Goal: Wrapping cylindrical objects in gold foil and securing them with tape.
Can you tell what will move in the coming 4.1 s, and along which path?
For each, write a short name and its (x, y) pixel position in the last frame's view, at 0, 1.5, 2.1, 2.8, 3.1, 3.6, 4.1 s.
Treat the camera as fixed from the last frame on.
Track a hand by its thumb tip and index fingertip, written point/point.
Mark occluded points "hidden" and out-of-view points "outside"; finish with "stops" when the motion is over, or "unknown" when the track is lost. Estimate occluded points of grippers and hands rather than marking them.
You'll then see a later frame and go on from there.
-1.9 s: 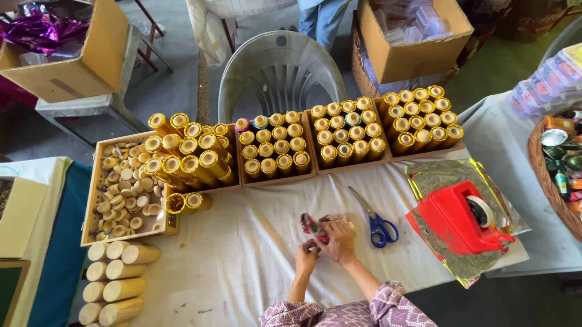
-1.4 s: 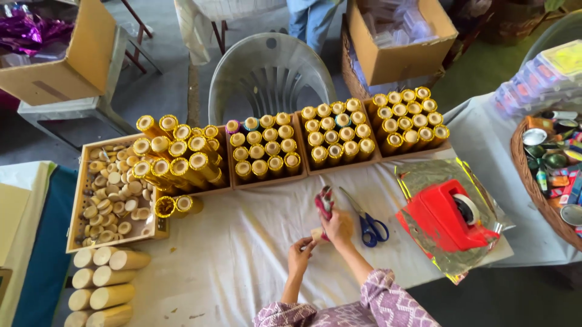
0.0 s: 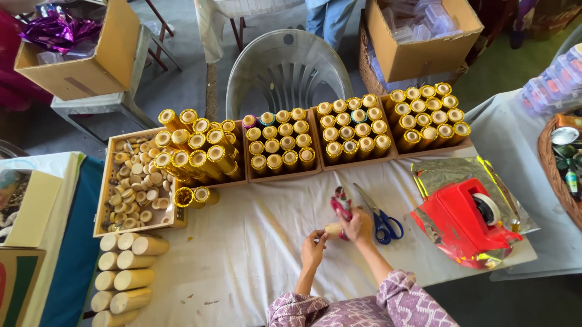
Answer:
plain wooden cylinder: (333, 230) (330, 228) (322, 234) (318, 238) (331, 230) (323, 233) (330, 225)
pink patterned cloth: (342, 207) (361, 217) (327, 220) (318, 225) (350, 210) (329, 221) (352, 215)
left hand: (327, 234)/(325, 232) (331, 241)/(320, 222) (327, 242)/(318, 222) stops
right hand: (337, 210)/(346, 212) (356, 209)/(363, 203) (323, 226)/(334, 219) (314, 232)/(329, 218) (344, 207)/(351, 209) (326, 228)/(335, 215) (343, 217)/(357, 210)

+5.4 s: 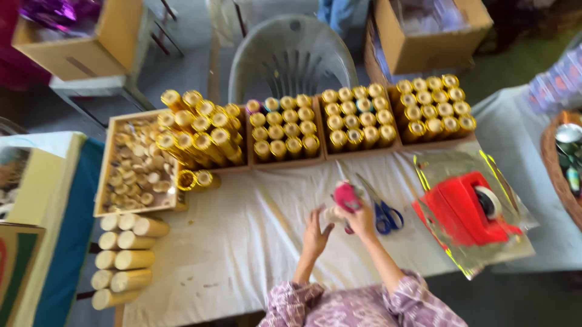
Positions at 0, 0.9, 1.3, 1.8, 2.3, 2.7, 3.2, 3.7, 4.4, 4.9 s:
plain wooden cylinder: (333, 215) (327, 223) (338, 225) (335, 224) (335, 222) (325, 226) (336, 223) (325, 227) (339, 218) (328, 216)
pink patterned cloth: (346, 199) (326, 212) (352, 196) (348, 208) (351, 203) (322, 221) (352, 200) (324, 222) (360, 197) (336, 199)
left hand: (333, 224)/(322, 204) (326, 225)/(316, 216) (330, 227)/(317, 221) (326, 224)/(314, 220) (325, 224)/(313, 218) (320, 227)/(306, 215) (324, 225)/(314, 219) (322, 225)/(310, 217) (335, 234)/(321, 217) (340, 223)/(318, 199)
right hand: (337, 207)/(344, 197) (327, 224)/(334, 209) (346, 202)/(354, 200) (345, 217)/(351, 203) (347, 211)/(360, 199) (320, 234)/(328, 213) (350, 208)/(360, 200) (323, 236)/(327, 213) (356, 203)/(365, 201) (338, 203)/(335, 194)

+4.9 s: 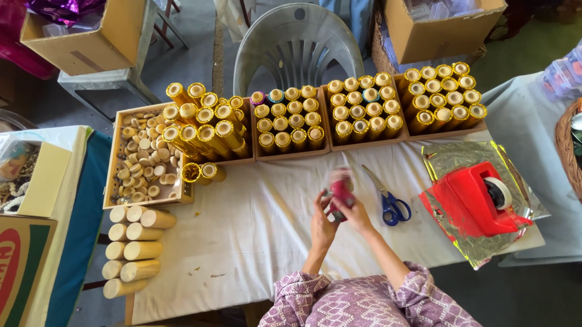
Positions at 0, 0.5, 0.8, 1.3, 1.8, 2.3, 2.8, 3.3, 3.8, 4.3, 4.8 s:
pink patterned cloth: (341, 191) (351, 192) (372, 189) (336, 200) (331, 188) (342, 197) (327, 209) (354, 197) (358, 202) (363, 199) (378, 198)
left hand: (345, 216)/(323, 191) (335, 223)/(326, 204) (336, 222)/(323, 205) (334, 221)/(320, 201) (334, 223)/(321, 202) (334, 222)/(321, 201) (329, 223)/(316, 201) (336, 223)/(318, 204) (335, 221)/(318, 204) (340, 217)/(324, 201) (340, 220)/(339, 203)
right hand: (344, 196)/(341, 186) (352, 197)/(353, 187) (367, 193)/(378, 189) (335, 211)/(342, 196) (332, 203)/(340, 195) (342, 203)/(349, 194) (329, 223)/(334, 205) (352, 204)/(363, 194) (354, 205)/(363, 200) (361, 201)/(366, 198) (389, 196)/(383, 188)

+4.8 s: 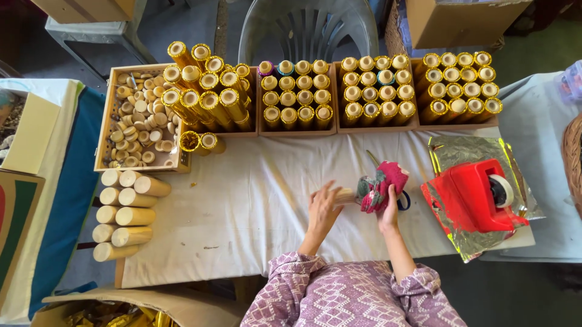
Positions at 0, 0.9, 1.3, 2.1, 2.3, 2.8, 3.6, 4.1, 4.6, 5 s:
plain wooden cylinder: (345, 195) (331, 202) (320, 206) (332, 205) (332, 205) (336, 196) (341, 194) (336, 201) (338, 200) (340, 198)
pink patterned cloth: (382, 186) (340, 174) (317, 198) (349, 192) (351, 190) (348, 186) (372, 186) (345, 182) (355, 186) (359, 182)
left hand: (342, 205)/(343, 188) (322, 199)/(315, 194) (316, 196)/(307, 190) (320, 201)/(304, 192) (318, 201)/(301, 191) (339, 202)/(337, 193) (330, 207)/(319, 187) (333, 212)/(322, 192) stops
right hand: (393, 186)/(387, 177) (337, 178)/(350, 187) (321, 208)/(328, 192) (345, 197)/(354, 192) (351, 196)/(361, 184) (351, 189)/(348, 185) (364, 188)/(375, 182) (343, 191)/(354, 185) (351, 191)/(361, 189) (357, 183)/(361, 185)

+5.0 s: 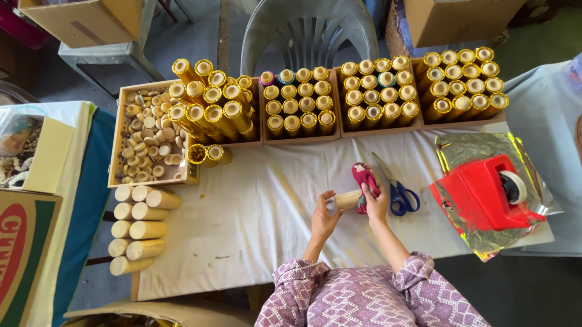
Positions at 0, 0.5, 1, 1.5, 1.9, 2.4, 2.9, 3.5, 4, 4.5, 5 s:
plain wooden cylinder: (347, 200) (348, 195) (356, 197) (328, 201) (338, 201) (342, 200) (332, 204) (340, 201) (343, 197) (339, 199) (352, 202)
pink patterned cloth: (366, 183) (361, 193) (366, 189) (329, 194) (347, 184) (362, 193) (328, 197) (354, 190) (374, 188) (353, 189) (380, 191)
left hand: (343, 211)/(333, 194) (351, 204)/(337, 190) (359, 214)/(351, 193) (336, 210)/(314, 189) (338, 212)/(315, 183) (339, 211)/(319, 191) (336, 212)/(327, 193) (339, 211)/(325, 190) (342, 209)/(324, 189) (348, 200)/(329, 181) (348, 223)/(340, 202)
right hand: (363, 184)/(367, 185) (364, 191)/(355, 196) (369, 191)/(361, 195) (330, 203)/(332, 188) (348, 189)/(356, 183) (359, 201)/(369, 196) (334, 201)/(338, 189) (356, 197)/(366, 193) (378, 189)/(381, 184) (344, 199)/(350, 193) (372, 190)/(380, 184)

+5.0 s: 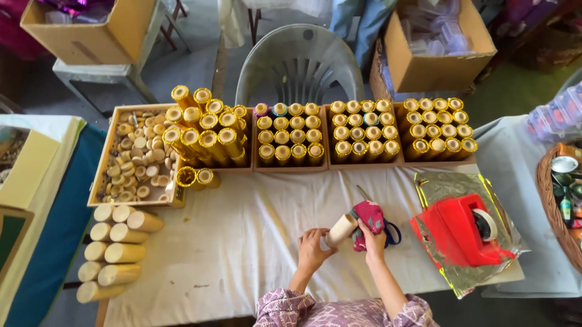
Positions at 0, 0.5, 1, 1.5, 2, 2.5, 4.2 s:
plain wooden cylinder: (341, 230) (315, 238) (326, 229) (321, 231) (342, 220) stops
pink patterned cloth: (367, 221) (313, 230) (328, 210) (326, 221) (366, 220) (313, 255) hidden
left hand: (336, 252)/(328, 230) (321, 243)/(320, 234) (322, 240)/(316, 222) (318, 236)/(309, 228) (324, 242)/(303, 223) (316, 267)/(304, 243) unknown
right hand: (360, 220)/(367, 214) (315, 239)/(315, 220) (337, 211)/(344, 208) (341, 235)/(338, 218) (372, 226)/(384, 216) (325, 249)/(315, 243) (424, 247)/(430, 235)

